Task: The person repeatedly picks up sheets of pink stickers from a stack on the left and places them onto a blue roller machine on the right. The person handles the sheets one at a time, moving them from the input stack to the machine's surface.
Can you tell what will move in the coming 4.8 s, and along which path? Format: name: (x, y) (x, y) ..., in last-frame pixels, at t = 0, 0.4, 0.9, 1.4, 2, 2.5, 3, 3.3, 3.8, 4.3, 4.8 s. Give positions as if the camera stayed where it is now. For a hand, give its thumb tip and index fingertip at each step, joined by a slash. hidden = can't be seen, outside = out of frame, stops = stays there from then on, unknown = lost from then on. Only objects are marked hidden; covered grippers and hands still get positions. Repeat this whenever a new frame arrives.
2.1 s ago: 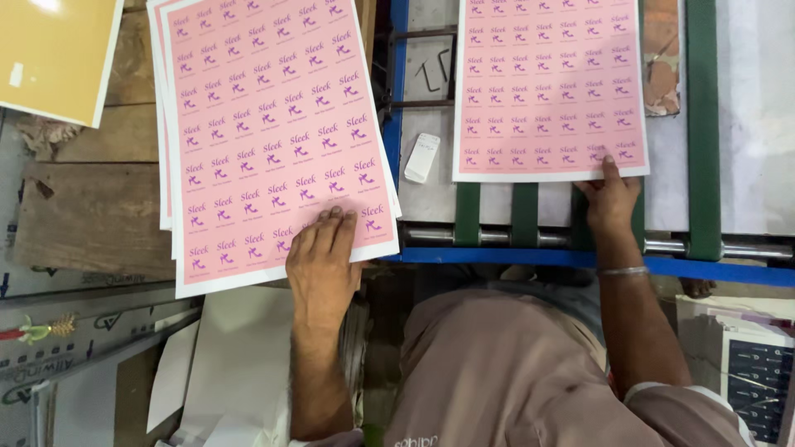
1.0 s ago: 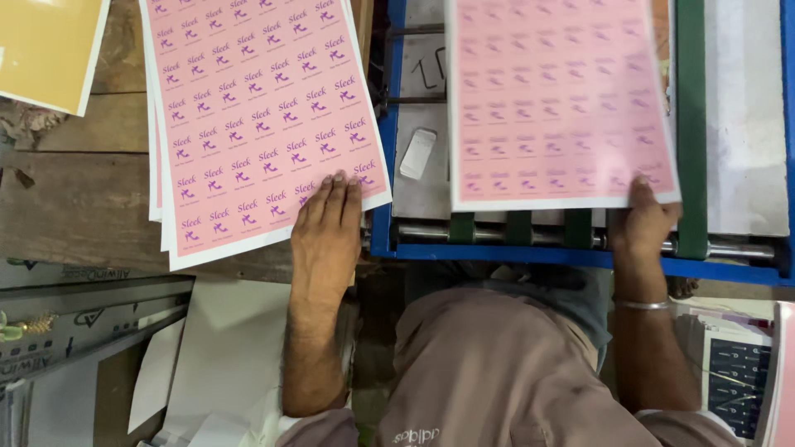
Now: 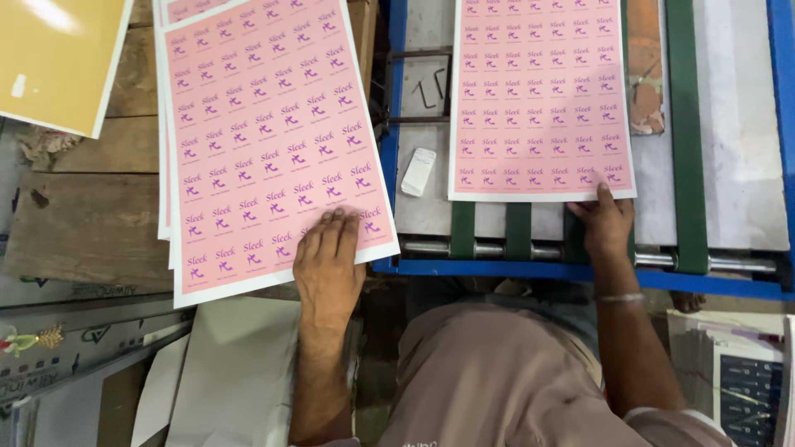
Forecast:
pink sticker sheet: (542, 84) (535, 30) (535, 30) (535, 30) hidden hidden hidden hidden hidden hidden hidden
pink sticker sheet: (271, 134) (274, 133) (452, 117) (543, 148) (544, 95) outside outside outside outside outside hidden
pink sticker sheet: hidden hidden (259, 115) (259, 115) (270, 115) (251, 120) (408, 114) (566, 104) (538, 138) (539, 85) outside
pink sticker sheet: hidden hidden hidden hidden hidden (344, 163) (344, 163) (344, 163) (267, 114) (272, 118) (243, 137)
left hand: (352, 251)/(354, 212) (350, 238)/(349, 198) (405, 245)/(384, 205) (350, 233)/(351, 206) (347, 236)/(348, 206) (283, 214)/(282, 190) (445, 255)/(430, 214) (346, 222)/(349, 187) (360, 235)/(358, 204) (372, 240)/(365, 207) (304, 250)/(302, 219)
right hand: (603, 187)/(603, 179) (536, 219)/(522, 203) (584, 191)/(589, 174) (617, 250)/(624, 240) (604, 191)/(612, 187) (561, 209)/(551, 195) (543, 195)/(550, 173) (633, 191)/(644, 174) (598, 235)/(601, 231) (601, 194)/(598, 188) (694, 220)/(751, 229)

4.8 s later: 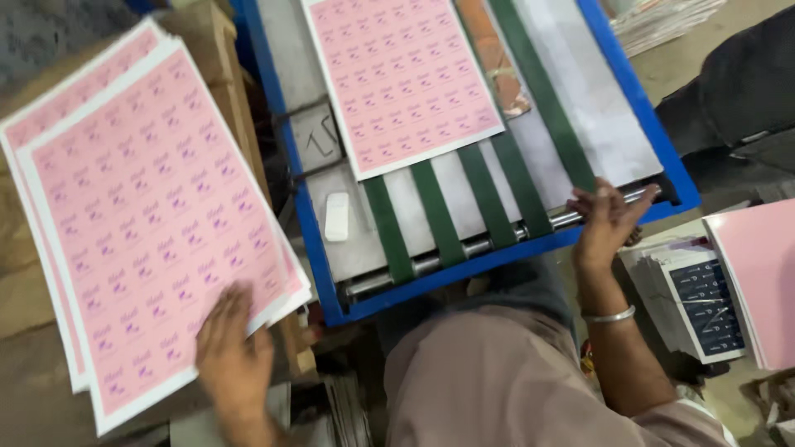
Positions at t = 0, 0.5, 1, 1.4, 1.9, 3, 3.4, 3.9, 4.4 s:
pink sticker sheet: (155, 230) (278, 198) (462, 135) (449, 134) (400, 29) (400, 29) (400, 29) hidden hidden
pink sticker sheet: hidden (176, 202) (176, 202) (176, 202) (171, 215) (470, 126) (457, 135) (432, 87) (359, 77)
pink sticker sheet: hidden hidden hidden hidden hidden (179, 191) (183, 196) (173, 197) (272, 168)
left hand: (252, 320)/(242, 289) (427, 294)/(406, 244) (287, 289)/(278, 259) (302, 301)/(287, 268) (289, 320)/(276, 280) (300, 281)/(291, 253) (293, 283)/(280, 248) (283, 291)/(275, 248) (419, 256)/(393, 212)
right hand: (604, 192)/(653, 187) (419, 233)/(409, 213) (550, 198)/(557, 184) (526, 196)/(531, 186) (514, 168)/(513, 162) (551, 195)/(560, 183) (540, 205)/(555, 204) (524, 164)/(525, 154) (425, 209)/(416, 186)

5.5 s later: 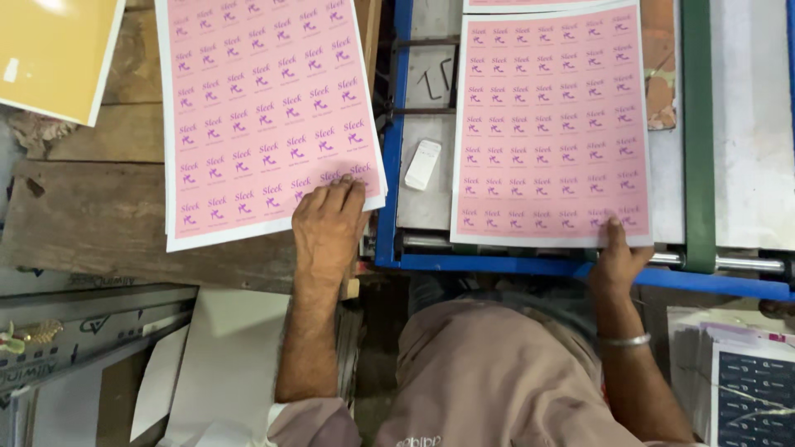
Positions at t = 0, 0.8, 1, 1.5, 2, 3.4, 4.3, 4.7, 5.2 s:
pink sticker sheet: (551, 124) (548, 54) (548, 54) (548, 54) (548, 54) hidden hidden hidden hidden
pink sticker sheet: (270, 93) (273, 99) (349, 124) (530, 97) (556, 152) (583, 49) hidden hidden hidden
pink sticker sheet: hidden hidden (270, 97) (270, 97) (270, 97) (416, 109) (554, 129) (556, 88) (570, 47)
pink sticker sheet: hidden hidden hidden hidden hidden (259, 104) (259, 104) (277, 104) (267, 105)
left hand: (366, 213)/(360, 187) (340, 197)/(341, 184) (453, 224)/(450, 192) (376, 217)/(353, 178) (344, 205)/(345, 189) (456, 256)/(444, 211) (350, 213)/(345, 193) (354, 219)/(346, 194) (306, 208)/(309, 180)
right hand: (612, 222)/(623, 219) (556, 214)/(547, 195) (486, 223)/(464, 203) (631, 182)/(643, 173) (625, 253)/(624, 253) (540, 193)/(539, 175) (612, 227)/(624, 219) (608, 184)/(614, 176) (569, 210)/(560, 196)

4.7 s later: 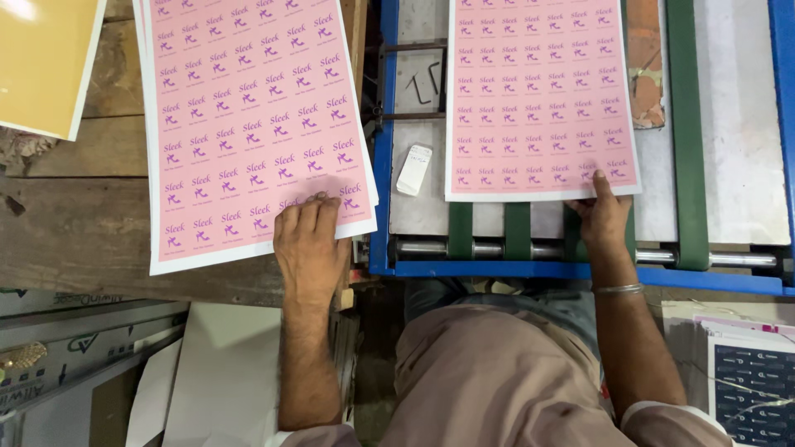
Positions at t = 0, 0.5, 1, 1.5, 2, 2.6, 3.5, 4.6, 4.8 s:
pink sticker sheet: (540, 84) (549, 43) (549, 43) (549, 43) hidden hidden hidden hidden hidden
pink sticker sheet: (255, 112) (244, 114) (421, 104) (548, 142) (542, 98) (529, 28) (529, 28) hidden hidden
pink sticker sheet: hidden (240, 106) (240, 106) (240, 106) (258, 107) (284, 113) (545, 137) (515, 23) (515, 23)
pink sticker sheet: hidden hidden hidden hidden hidden (164, 145) (164, 145) (237, 105) (260, 106)
left hand: (345, 224)/(336, 199) (295, 215)/(297, 186) (451, 268)/(434, 225) (343, 210)/(335, 185) (338, 225)/(336, 203) (353, 223)/(353, 187) (336, 217)/(339, 194) (272, 199)/(272, 202) (320, 212)/(316, 221)
right hand: (598, 178)/(604, 169) (560, 205)/(551, 191) (547, 198)/(548, 182) (622, 241)/(629, 235) (605, 182)/(618, 190) (535, 207)/(521, 189) (613, 245)/(622, 234) (580, 206)/(573, 198) (523, 215)/(507, 196)

